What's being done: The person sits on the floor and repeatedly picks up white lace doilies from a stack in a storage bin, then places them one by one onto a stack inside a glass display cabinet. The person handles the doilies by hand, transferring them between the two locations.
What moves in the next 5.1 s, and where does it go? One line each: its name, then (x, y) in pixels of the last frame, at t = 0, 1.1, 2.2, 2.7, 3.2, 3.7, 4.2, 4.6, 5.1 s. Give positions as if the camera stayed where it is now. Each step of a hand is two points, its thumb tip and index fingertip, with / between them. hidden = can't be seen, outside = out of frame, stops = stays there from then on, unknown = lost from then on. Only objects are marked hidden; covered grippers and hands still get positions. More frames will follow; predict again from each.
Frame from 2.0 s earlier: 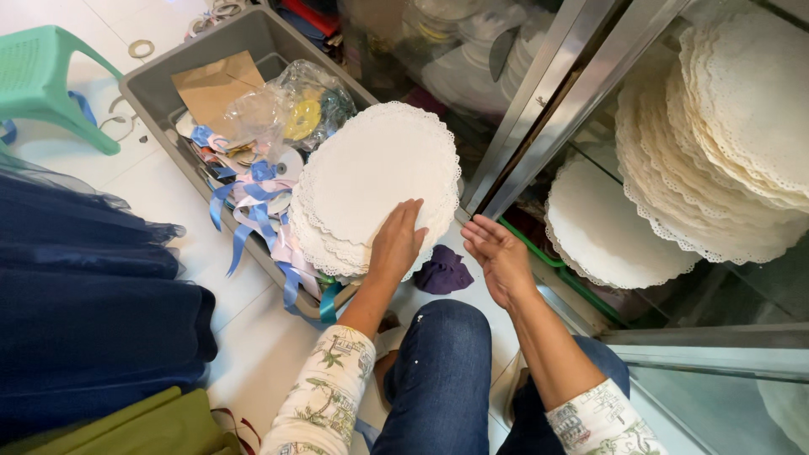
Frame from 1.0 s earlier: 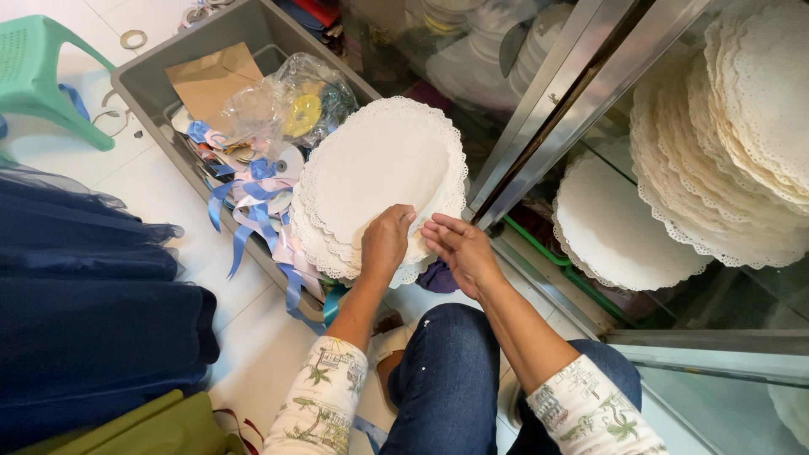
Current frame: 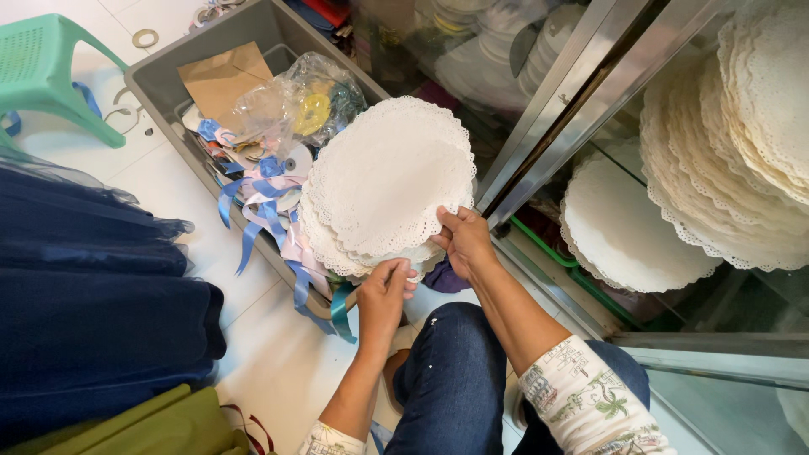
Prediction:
white round lace doily: (399, 183) (401, 180) (403, 206) (433, 231) (471, 224) (564, 239) (636, 236) (640, 230) (632, 228)
left hand: (404, 263)/(409, 263) (418, 228)/(420, 223) (367, 260)/(385, 262) (396, 262)/(354, 254) (429, 263)/(392, 236) (530, 270)/(489, 240) (588, 253)/(575, 217) (598, 256)/(593, 227) (596, 254)/(585, 225)
right hand: (443, 207)/(442, 214) (432, 229)/(439, 226) (455, 240)/(458, 229) (490, 239)/(514, 207) (537, 249)/(542, 213) (619, 277)/(628, 241) (668, 281)/(691, 257) (669, 274)/(691, 257) (666, 270)/(692, 259)

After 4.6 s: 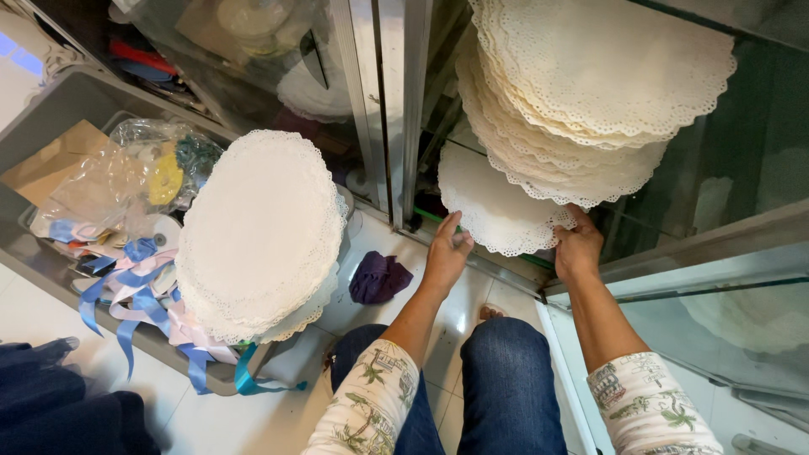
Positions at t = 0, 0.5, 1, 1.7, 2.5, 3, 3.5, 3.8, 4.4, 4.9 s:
white round lace doily: (262, 235) (262, 235) (262, 235) (262, 235) (262, 235) (262, 235) (259, 233) (252, 237) (263, 240) (282, 262)
left hand: (470, 240)/(460, 212) (468, 238)/(453, 211) (391, 238)/(382, 214) (303, 287)/(280, 259) (307, 284)/(280, 255) (305, 279)/(301, 278) (303, 274)/(301, 275) (292, 278)/(293, 280) (277, 317)/(293, 313) (262, 317)/(227, 307)
right hand: (554, 225)/(568, 202) (554, 220)/(572, 202) (519, 230)/(525, 203) (337, 256)/(333, 234) (342, 252)/(335, 235) (343, 252)/(331, 240) (334, 258)/(327, 248) (321, 246)/(314, 249) (315, 245)/(317, 240) (351, 257)/(351, 250)

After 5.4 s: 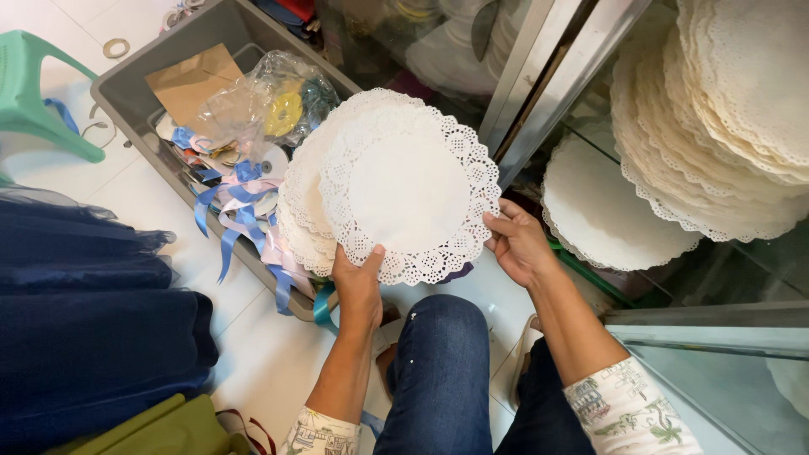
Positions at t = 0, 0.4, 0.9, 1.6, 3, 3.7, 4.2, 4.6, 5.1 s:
white round lace doily: (411, 195) (484, 209) (594, 212) (612, 204) (623, 195) stops
left hand: (381, 242)/(354, 221) (445, 248)/(425, 225) (555, 230)/(525, 199) (558, 197)/(544, 162) (483, 197)/(496, 179) (418, 202)/(409, 178) (419, 203)/(415, 197) (412, 197)/(414, 198) (410, 195)/(413, 194)
right hand: (481, 212)/(482, 198) (562, 235)/(586, 192) (646, 253)/(651, 232) (665, 239)/(687, 234) (551, 221)/(545, 196) (486, 211)/(477, 192) (445, 210)/(443, 192) (444, 213)/(441, 195) (438, 202)/(429, 190)

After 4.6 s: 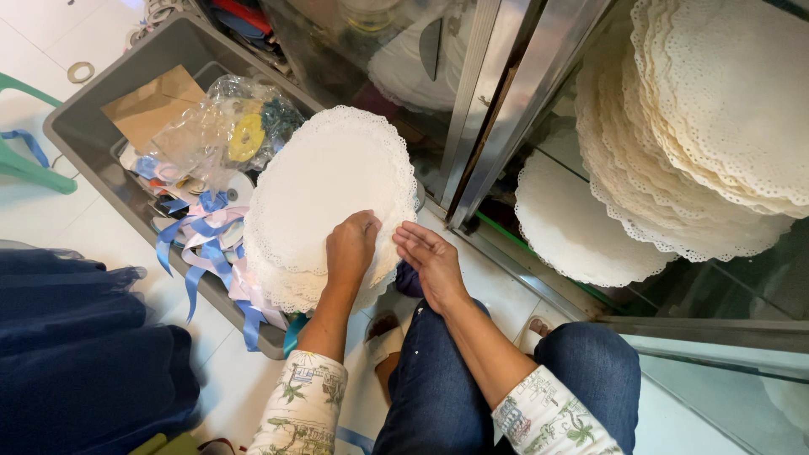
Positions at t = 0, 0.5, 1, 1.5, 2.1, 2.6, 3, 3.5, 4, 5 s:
white round lace doily: (334, 201) (333, 203) (350, 211) (349, 229) (352, 239) (376, 234) (465, 241) (551, 248) (600, 226) (594, 214)
left hand: (376, 225)/(378, 225) (370, 228)/(373, 226) (395, 288)/(393, 288) (333, 282)/(315, 278) (323, 294)/(289, 292) (336, 290)/(323, 302) (410, 285)/(398, 266) (490, 269)/(471, 247) (541, 227)/(523, 201) (540, 231)/(537, 198)
right hand: (407, 244)/(405, 224) (398, 234)/(391, 220) (401, 238)/(402, 226) (408, 244)/(412, 229) (425, 243)/(435, 230) (449, 238)/(452, 237) (539, 254)/(545, 240) (617, 286)/(646, 249) (648, 277)/(662, 248) (648, 257)/(662, 243)

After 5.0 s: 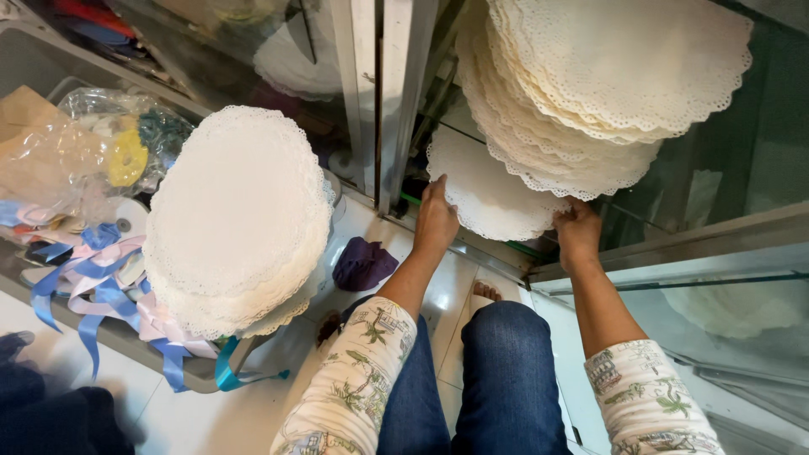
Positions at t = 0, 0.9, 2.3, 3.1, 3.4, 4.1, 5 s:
white round lace doily: (498, 181) (515, 175) stops
white round lace doily: (238, 212) (238, 212) (233, 214) (236, 213) (260, 219) (305, 212) (456, 211)
left hand: (453, 206)/(444, 175) (294, 234)/(293, 213) (299, 241)/(288, 237) (296, 273)/(299, 272) (287, 309)/(288, 303) (286, 281)/(268, 266) (427, 259)/(407, 232)
right hand: (555, 212)/(564, 197) (369, 235)/(359, 216) (327, 242)/(318, 223) (312, 215)/(305, 221) (321, 234)/(322, 223) (371, 225)/(370, 209) (512, 246)/(511, 231)

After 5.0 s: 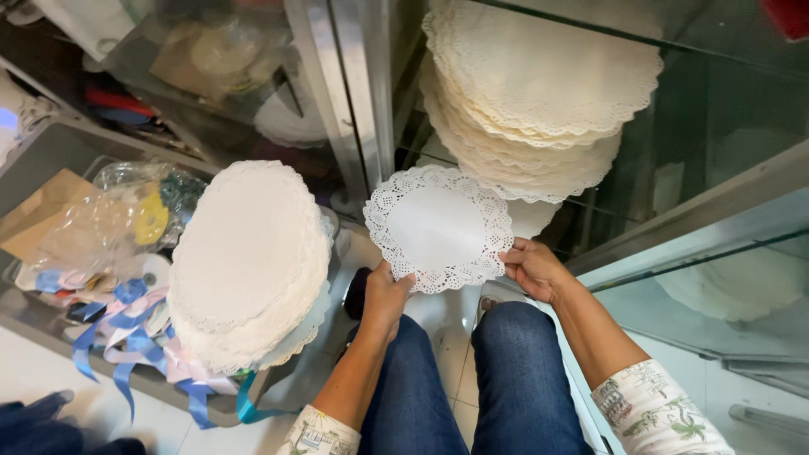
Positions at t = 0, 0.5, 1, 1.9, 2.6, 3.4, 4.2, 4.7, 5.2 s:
white round lace doily: (439, 229) (478, 215) (484, 198) stops
left hand: (414, 274)/(395, 253) (436, 248)/(417, 233) (443, 222)/(438, 198) (430, 224)/(415, 206) (438, 222)/(422, 211) (442, 222)/(425, 210) (442, 220)/(425, 214) (443, 225)/(436, 223) (443, 221)/(427, 222)
right hand: (495, 254)/(493, 241) (530, 248)/(531, 236) (533, 229)/(538, 217) (537, 238)/(543, 237) (517, 243)/(524, 247) (519, 239)/(527, 244) (517, 244)/(522, 249) (517, 241)/(521, 248) (517, 241)/(513, 242)

